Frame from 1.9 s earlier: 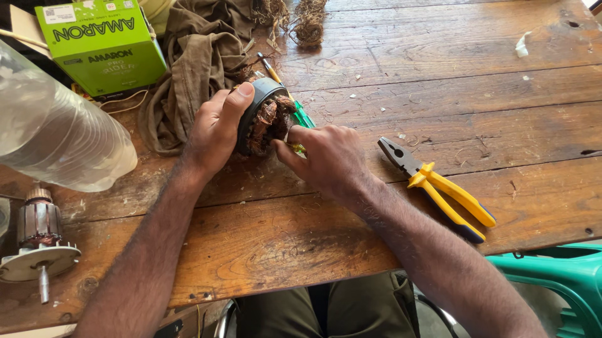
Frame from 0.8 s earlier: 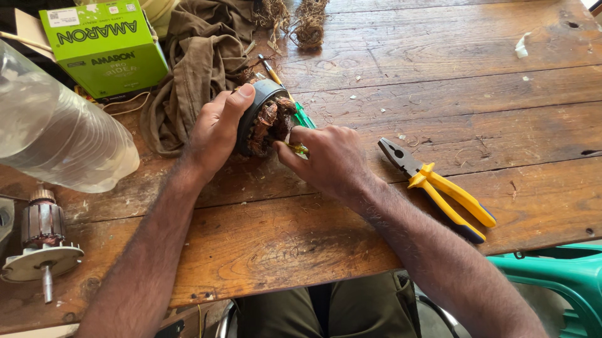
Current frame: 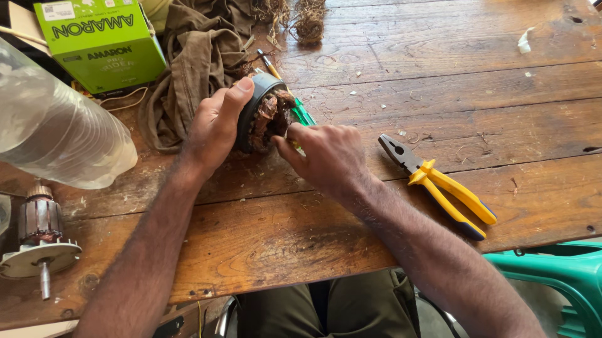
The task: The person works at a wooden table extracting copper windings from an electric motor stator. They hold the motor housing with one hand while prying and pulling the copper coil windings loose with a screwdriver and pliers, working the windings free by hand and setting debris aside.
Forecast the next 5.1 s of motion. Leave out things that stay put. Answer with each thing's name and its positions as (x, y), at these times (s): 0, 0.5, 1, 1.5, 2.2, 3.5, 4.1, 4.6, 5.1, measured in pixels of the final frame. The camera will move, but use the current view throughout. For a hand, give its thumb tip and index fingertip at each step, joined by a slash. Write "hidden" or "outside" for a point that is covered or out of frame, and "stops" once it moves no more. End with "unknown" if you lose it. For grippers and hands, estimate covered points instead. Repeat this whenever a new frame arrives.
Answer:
small yellow screwdriver: (296, 146) (302, 144) (307, 141) (315, 149) (321, 142) (359, 136) stops
left hand: (241, 82)/(259, 100) (242, 81)/(263, 102) (248, 90)/(267, 108) (253, 90)/(249, 113) (248, 89)/(264, 105) (253, 88)/(264, 102) (251, 88)/(262, 105) stops
right hand: (276, 141)/(296, 148) (275, 142)/(295, 147) (287, 132)/(304, 137) (294, 147)/(317, 155) (292, 142)/(311, 146) (270, 142)/(276, 120) (279, 149)/(275, 126) (277, 139)/(273, 121) (278, 138)/(275, 123)

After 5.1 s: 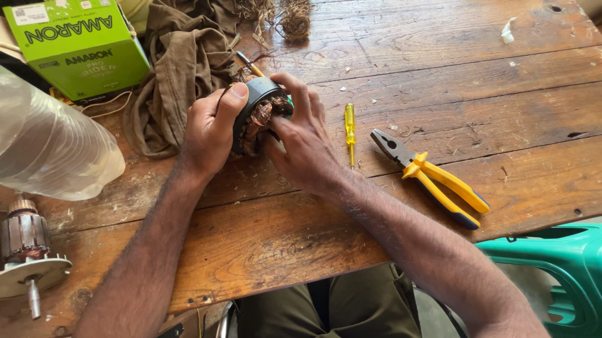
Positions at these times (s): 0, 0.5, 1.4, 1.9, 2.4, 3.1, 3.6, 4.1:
grey motor stator with copper windings: (258, 115) (260, 114) (277, 129) (276, 126) (283, 127) stops
yellow-handled pliers: (419, 167) (419, 167) (449, 167) (328, 175) (327, 177) (326, 182) (319, 177) (319, 181)
left hand: (237, 86)/(249, 107) (239, 88)/(250, 107) (262, 103)/(269, 115) (265, 97)/(266, 117) (275, 100)/(272, 109) (280, 102)/(270, 116) (275, 100)/(268, 118) (271, 98)/(267, 119)
right hand: (269, 138)/(265, 122) (271, 147)/(268, 128) (446, 202)/(442, 209) (354, 209)/(353, 186) (361, 210)/(360, 197) (335, 215)/(349, 198) (339, 214)/(347, 197) (322, 213)/(341, 194)

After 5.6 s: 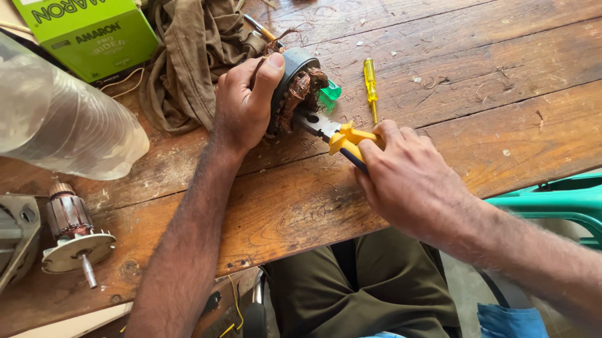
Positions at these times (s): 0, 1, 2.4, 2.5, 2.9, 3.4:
yellow-handled pliers: (342, 139) (340, 132) (338, 108) (334, 104) (324, 98) (351, 104)
right hand: (354, 170)/(369, 153) (343, 162)/(377, 172) (392, 112)/(390, 93) (387, 100)/(382, 78) (368, 70)/(376, 46) (384, 103)/(396, 85)

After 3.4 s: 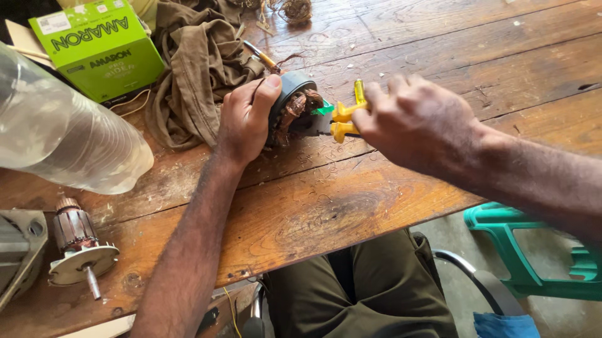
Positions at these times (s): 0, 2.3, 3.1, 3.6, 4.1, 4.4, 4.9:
grey motor stator with copper windings: (292, 106) (285, 109) (278, 119) (275, 123) (274, 115) stops
yellow-handled pliers: (343, 122) (426, 137) stops
left hand: (272, 77)/(273, 99) (265, 87)/(281, 88) (258, 103)/(270, 92) (256, 107)/(264, 105) (248, 112)/(251, 96) (266, 117)/(264, 88) (247, 116)/(259, 92)

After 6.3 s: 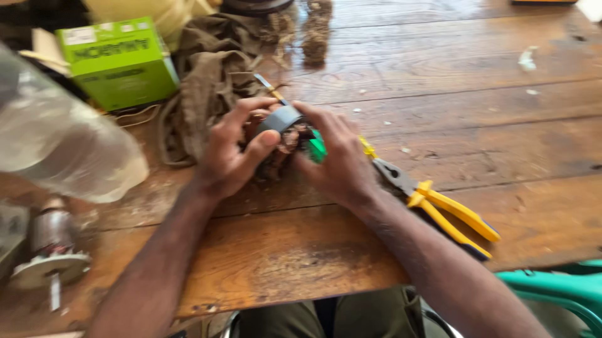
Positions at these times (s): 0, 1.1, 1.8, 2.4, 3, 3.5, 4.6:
left hand: (270, 134)/(268, 103) (260, 141)/(271, 109) (253, 136)/(253, 123) (270, 141)/(256, 103) (282, 145)/(269, 117) (283, 149)/(273, 120) (261, 120)/(256, 103)
right hand: (299, 150)/(299, 101) (307, 149)/(304, 116) (307, 123)/(313, 99) (306, 146)/(295, 98) (300, 160)/(298, 107) (304, 176)/(299, 109) (301, 159)/(322, 154)

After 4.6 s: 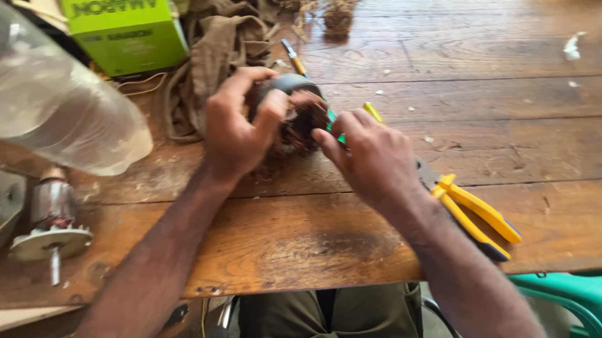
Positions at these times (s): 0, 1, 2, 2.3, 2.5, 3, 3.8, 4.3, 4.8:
grey motor stator with copper windings: (292, 114) (281, 109) (270, 111) (271, 104) (276, 101) (271, 107) (283, 109) (293, 105) (293, 111)
left hand: (276, 96)/(271, 76) (303, 101)/(270, 73) (269, 75)/(260, 75) (255, 66)/(255, 71) (257, 62)/(256, 67) (280, 84)/(256, 70) (304, 99)/(278, 74) (291, 90)/(283, 74) (290, 93)/(283, 78)
right hand: (315, 141)/(337, 136) (299, 137)/(317, 141) (308, 137)/(297, 119) (316, 129)/(296, 111) (321, 120)/(300, 107) (303, 145)/(319, 123) (308, 152)/(315, 144) (305, 146)/(301, 129) (304, 141)/(303, 122)

